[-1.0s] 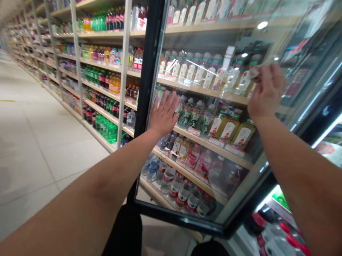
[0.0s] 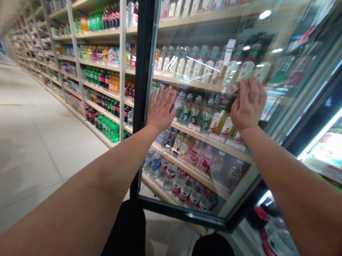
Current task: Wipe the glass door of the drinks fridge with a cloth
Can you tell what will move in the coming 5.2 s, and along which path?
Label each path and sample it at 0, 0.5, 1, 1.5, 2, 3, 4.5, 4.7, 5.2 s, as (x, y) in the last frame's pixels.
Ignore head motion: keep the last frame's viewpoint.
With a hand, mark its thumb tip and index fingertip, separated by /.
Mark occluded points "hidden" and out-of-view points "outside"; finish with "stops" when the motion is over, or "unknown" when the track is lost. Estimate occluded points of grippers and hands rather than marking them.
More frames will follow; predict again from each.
crumpled white cloth: (238, 87) (225, 99) (231, 97) (234, 96) (239, 97) (242, 98) (232, 67) (228, 73) (229, 76)
right hand: (239, 99)/(242, 81) (230, 108)/(227, 92) (234, 107)/(234, 91) (235, 107)/(237, 91) (237, 109)/(241, 92) (241, 110)/(244, 93) (231, 84)/(227, 66) (231, 87)/(229, 70) (230, 90)/(228, 73)

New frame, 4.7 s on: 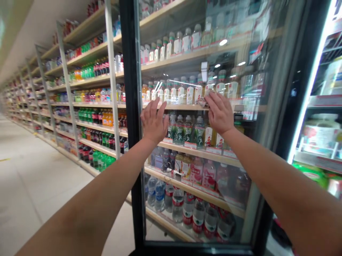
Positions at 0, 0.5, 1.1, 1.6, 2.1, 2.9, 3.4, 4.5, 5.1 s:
crumpled white cloth: (205, 100) (206, 102) (207, 110) (204, 111) (201, 116) (197, 119) (210, 112) (200, 123) (197, 123)
left hand: (167, 118)/(167, 104) (172, 111)/(168, 95) stops
right hand: (211, 110)/(205, 97) (211, 112)/(205, 99) (212, 115)/(207, 104) (208, 120)/(202, 110) (207, 122)/(201, 112) (203, 125)/(195, 116) (211, 121)/(206, 107) (202, 127)/(197, 121) (199, 134)/(193, 129)

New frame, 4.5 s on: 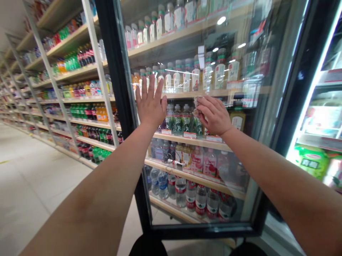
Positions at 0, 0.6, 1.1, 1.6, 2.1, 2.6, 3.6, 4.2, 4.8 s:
crumpled white cloth: (199, 109) (196, 110) (196, 79) (190, 74) (184, 107) (207, 82) (175, 104) (225, 61) (176, 107)
right hand: (201, 113)/(195, 107) (198, 122)/(191, 116) (199, 91)/(189, 79) (194, 83)/(186, 71) (189, 115)/(177, 110) (210, 92)/(202, 79) (181, 112)/(170, 108) (225, 69)/(220, 58) (185, 115)/(172, 112)

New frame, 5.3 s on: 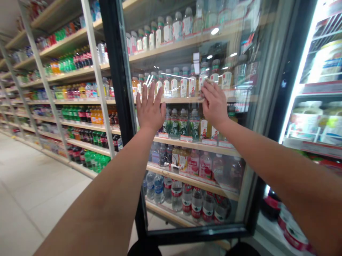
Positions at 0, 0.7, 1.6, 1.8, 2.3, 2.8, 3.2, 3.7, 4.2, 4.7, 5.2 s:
crumpled white cloth: (205, 87) (206, 91) (177, 115) (188, 124) (196, 87) (179, 118) (197, 90) (181, 118) (212, 83) (186, 116) (186, 112)
right hand: (206, 101)/(198, 87) (208, 103)/(198, 90) (184, 125)/(171, 122) (193, 134)/(181, 133) (199, 98)/(187, 89) (184, 130)/(174, 127) (201, 102)/(189, 93) (187, 127)/(175, 125) (209, 97)/(202, 83) (192, 125)/(181, 122) (192, 122)/(180, 117)

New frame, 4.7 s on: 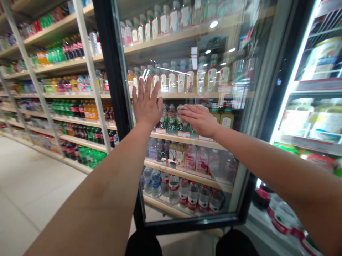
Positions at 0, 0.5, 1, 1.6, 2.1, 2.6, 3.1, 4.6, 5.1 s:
crumpled white cloth: (183, 111) (183, 107) (193, 98) (161, 100) (173, 101) (163, 98) (173, 85) (190, 108) (189, 97)
left hand: (162, 100)/(160, 81) (161, 100)/(159, 82) (163, 99)/(160, 81) (167, 102)/(159, 85) (169, 107)/(177, 99) (168, 110)/(170, 102) (177, 104)/(183, 95) (184, 121)/(198, 115) (189, 107)/(196, 92)
right hand: (189, 121)/(178, 118) (189, 118)/(177, 112) (198, 105)/(186, 95) (169, 103)/(158, 84) (189, 118)/(180, 108) (204, 120)/(200, 108) (204, 120)/(199, 108) (204, 120)/(200, 108) (203, 120)/(202, 105)

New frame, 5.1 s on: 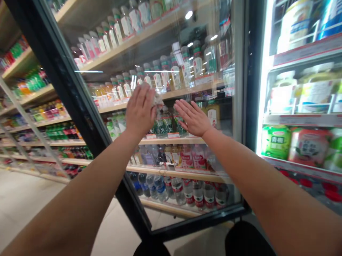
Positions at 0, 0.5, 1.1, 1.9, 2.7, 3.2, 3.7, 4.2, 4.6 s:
crumpled white cloth: (155, 100) (177, 110) (178, 115) (202, 85) (168, 95) (170, 89) (171, 110) (174, 111) (184, 103)
left hand: (159, 110)/(160, 93) (173, 117)/(177, 106) (152, 108)/(141, 90) (151, 109)/(144, 90) (149, 109)/(142, 91) (149, 109)/(143, 90) (149, 110)/(144, 90) stops
right hand: (180, 120)/(173, 105) (177, 126)/(176, 104) (182, 125)/(173, 110) (195, 96)/(198, 78) (171, 106)/(162, 90) (171, 104)/(163, 85) (174, 113)/(164, 97) (179, 116)/(166, 103) (187, 110)/(177, 94)

